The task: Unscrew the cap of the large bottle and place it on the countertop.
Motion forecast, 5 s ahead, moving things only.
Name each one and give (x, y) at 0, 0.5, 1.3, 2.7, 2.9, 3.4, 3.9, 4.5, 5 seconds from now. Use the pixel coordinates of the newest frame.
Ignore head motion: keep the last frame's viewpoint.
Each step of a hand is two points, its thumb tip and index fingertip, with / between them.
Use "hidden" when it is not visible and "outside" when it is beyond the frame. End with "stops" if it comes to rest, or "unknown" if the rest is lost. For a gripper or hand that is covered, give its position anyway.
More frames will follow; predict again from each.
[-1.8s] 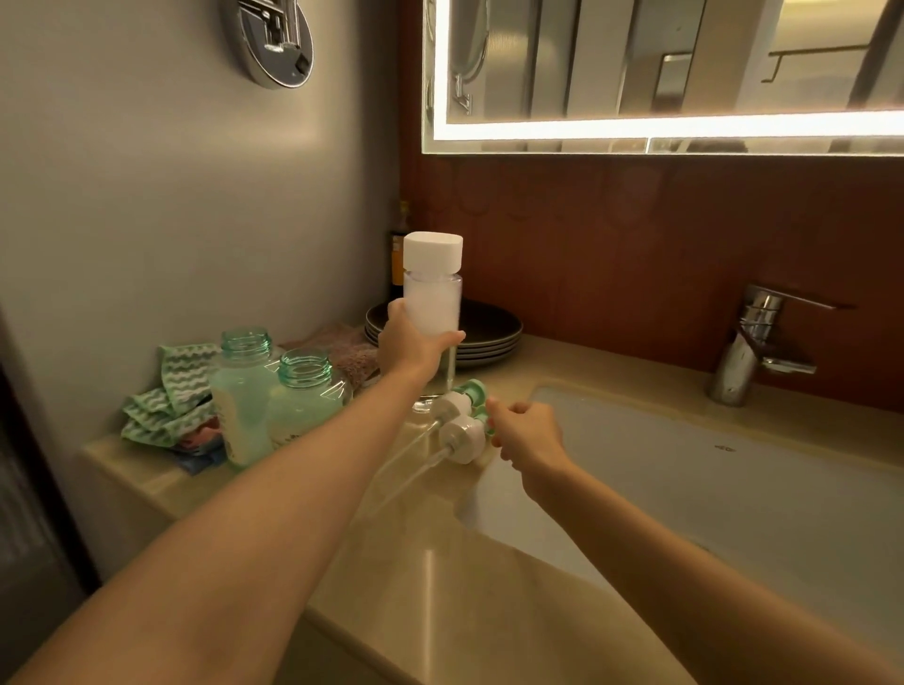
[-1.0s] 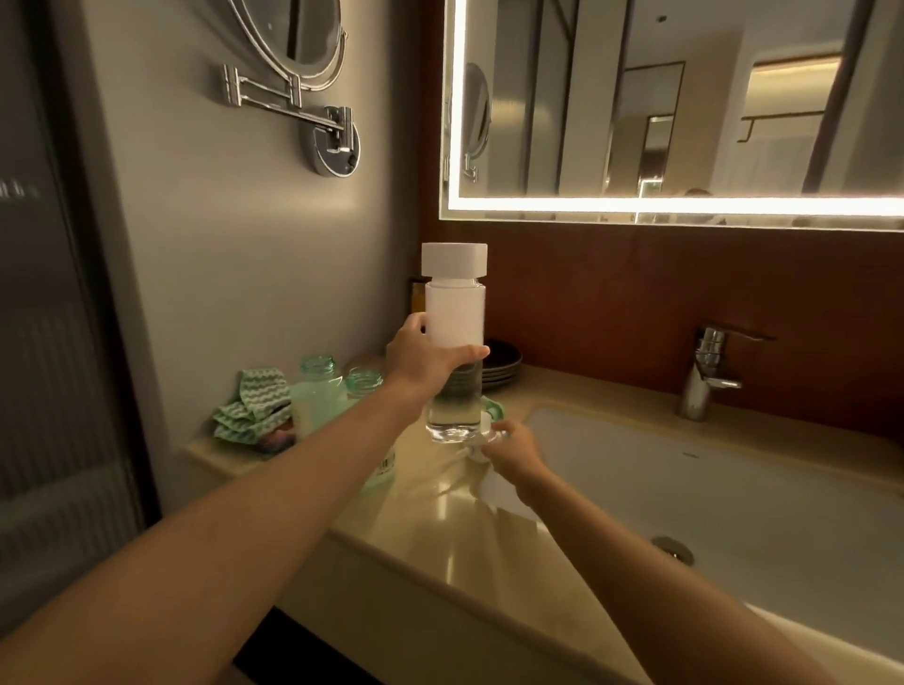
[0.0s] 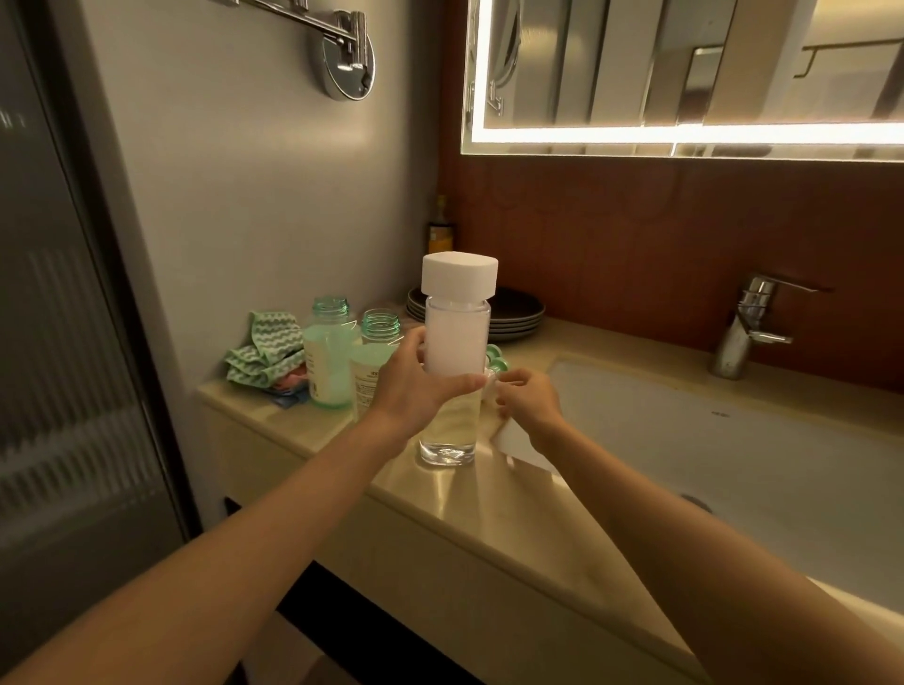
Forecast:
right hand: (496, 387)/(495, 381) (496, 242)/(491, 269) (396, 280)/(434, 232) (399, 287)/(432, 228) (424, 302)/(416, 239) (418, 283)/(426, 250) (427, 293)/(423, 245) (403, 284)/(436, 235) (404, 279)/(438, 233)

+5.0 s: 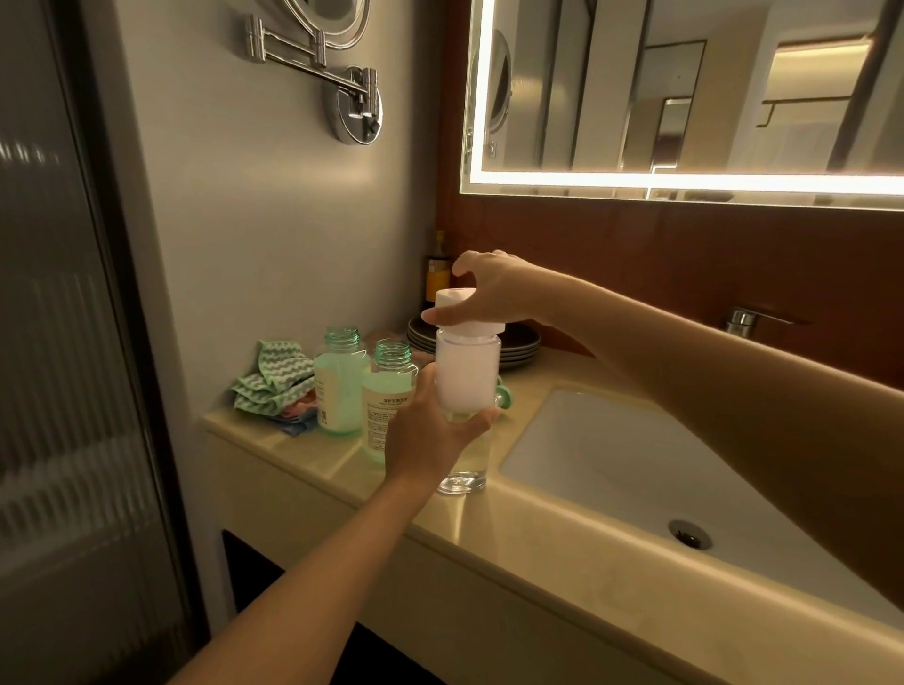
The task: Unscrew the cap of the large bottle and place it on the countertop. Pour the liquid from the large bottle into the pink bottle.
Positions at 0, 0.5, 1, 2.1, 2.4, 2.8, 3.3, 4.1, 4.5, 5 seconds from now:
large clear bottle with yellowish liquid: (465, 410) (465, 409) (466, 408) (474, 411) (463, 421) (537, 481) stops
white square bottle cap: (468, 311) (466, 307) (469, 309) (545, 384) (526, 481) (513, 496) (519, 501) (530, 509) stops
left hand: (499, 407)/(447, 369) (498, 408)/(447, 371) (497, 407)/(446, 370) (499, 407)/(449, 369) (475, 402)/(429, 373) (440, 423)/(412, 409) (569, 463)/(567, 460) outside outside outside
right hand: (421, 311)/(449, 268) (418, 308)/(454, 284) (429, 314)/(447, 272) (512, 392)/(545, 356) (489, 498)/(514, 444) (476, 509)/(505, 449) (616, 479)/(652, 448) outside outside outside

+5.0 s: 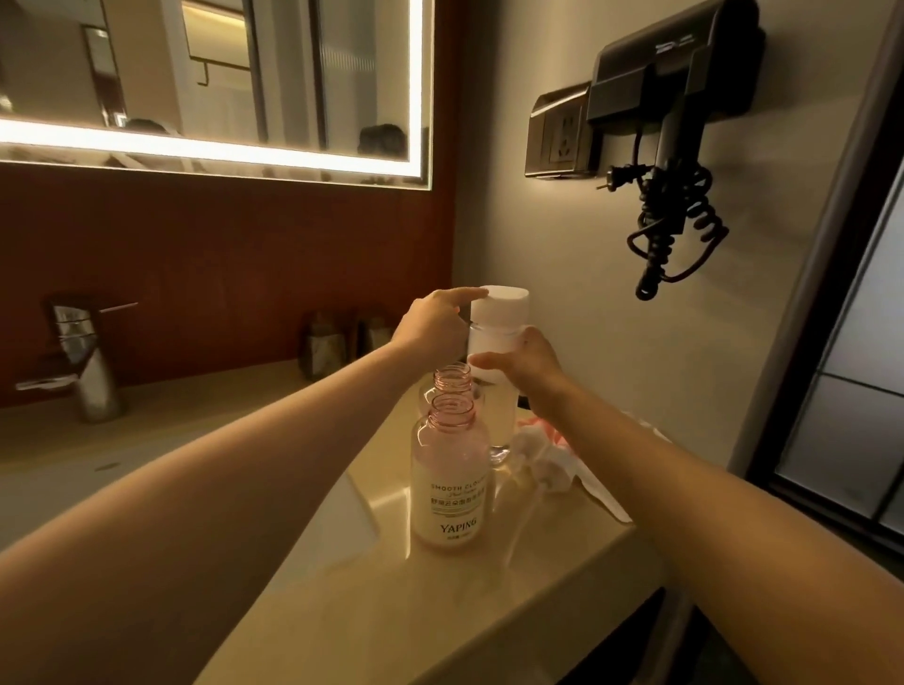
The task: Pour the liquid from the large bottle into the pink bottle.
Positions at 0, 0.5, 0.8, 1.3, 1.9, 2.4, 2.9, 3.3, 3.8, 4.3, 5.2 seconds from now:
large clear bottle with pinkish liquid: (496, 388) (530, 266) (456, 242) (131, 683) outside (164, 667) (161, 672) (163, 673) (163, 675) (158, 680) (158, 680)
white square bottle cap: (500, 305) (534, 149) (454, 47) (134, 419) (133, 466) (127, 464) (142, 457) (137, 456) (139, 453) (122, 465) (140, 461)
left hand: (449, 323)/(483, 284) (472, 178)/(510, 119) (369, 59)/outside outside/(34, 380) (49, 600)/outside (251, 610)/(154, 516) (251, 610)/(148, 519) (252, 608)/(148, 515) (252, 610)/(148, 516) (249, 617)/(144, 523) (249, 618)/(147, 527)
right hand: (468, 357)/(499, 328) (494, 226)/(542, 186) (396, 173)/(467, 121) (42, 573)/(201, 440) (100, 499)/(239, 395) (0, 493)/(94, 339) (14, 505)/(113, 353) (33, 522)/(105, 351) (16, 524)/(76, 358) outside/(42, 369) outside/(77, 381)

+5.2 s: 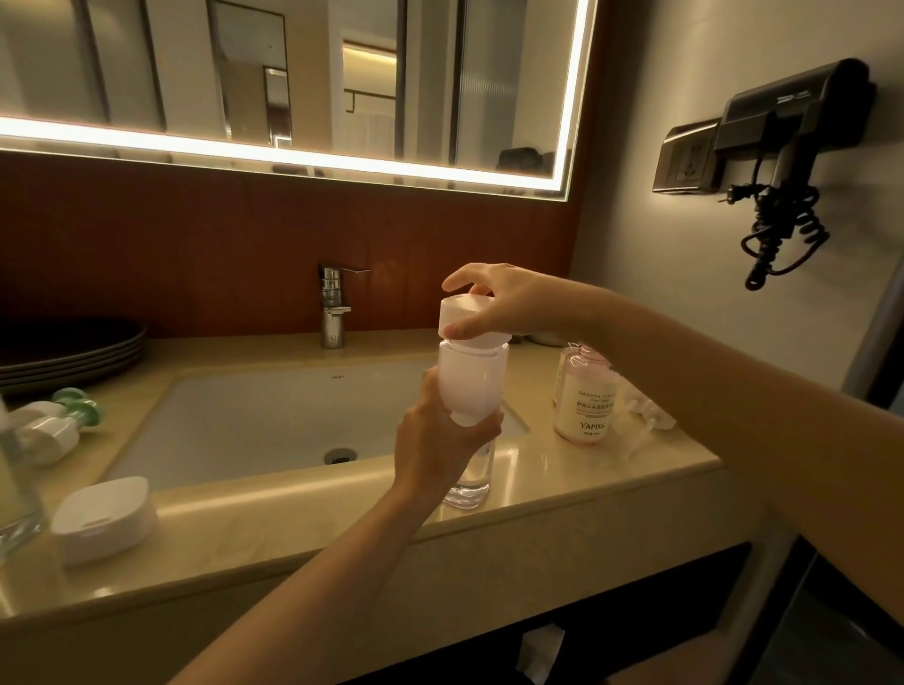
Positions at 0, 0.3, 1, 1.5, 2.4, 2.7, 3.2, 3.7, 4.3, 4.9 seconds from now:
large clear bottle with pinkish liquid: (470, 421) (471, 421) (470, 422) (470, 421) (469, 422) (470, 422) (469, 422) (467, 413) (459, 403) (460, 396)
white square bottle cap: (473, 319) (474, 319) (475, 318) (475, 318) (477, 318) (477, 318) (479, 318) (507, 296) (515, 439) (527, 449)
left hand: (502, 411)/(449, 364) (501, 410)/(448, 363) (500, 411)/(447, 364) (500, 409)/(449, 364) (500, 410)/(449, 366) (500, 411)/(448, 363) (499, 409)/(447, 365) (498, 411)/(446, 363) (488, 404)/(434, 358) (489, 397)/(436, 357)
right hand: (436, 327)/(440, 284) (430, 324)/(444, 276) (441, 334)/(429, 293) (452, 337)/(434, 267) (441, 302)/(468, 255) (444, 316)/(466, 255) (427, 306)/(453, 258) (476, 300)/(478, 254) (495, 456)/(499, 408) (573, 392)/(607, 373)

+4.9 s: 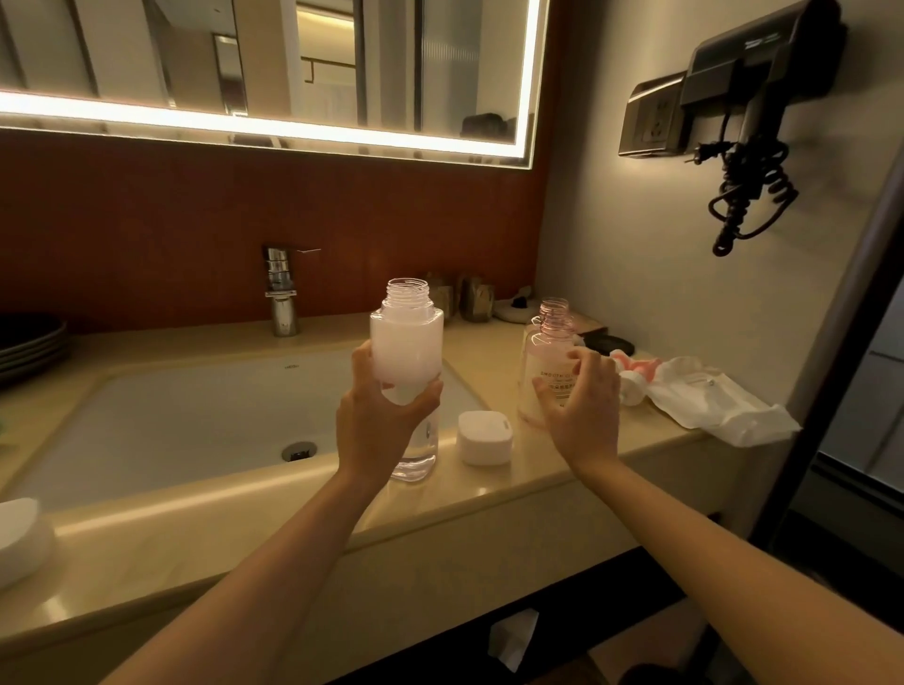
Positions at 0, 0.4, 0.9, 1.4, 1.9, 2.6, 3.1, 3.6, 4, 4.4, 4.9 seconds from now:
large clear bottle with pinkish liquid: (407, 384) (413, 377) (339, 330) (284, 375) (282, 358) (278, 334) stops
small pink labelled bottle: (551, 373) (552, 372) (489, 338) (379, 413) stops
left hand: (440, 383)/(381, 342) (447, 376)/(388, 337) (376, 331)/(314, 288) (316, 397)/(281, 327) (312, 388)/(295, 312) (298, 382)/(303, 300) (293, 384)/(302, 297) stops
right hand: (534, 373)/(570, 351) (518, 362)/(583, 322) (460, 330)/(514, 280) (348, 412)/(405, 349) stops

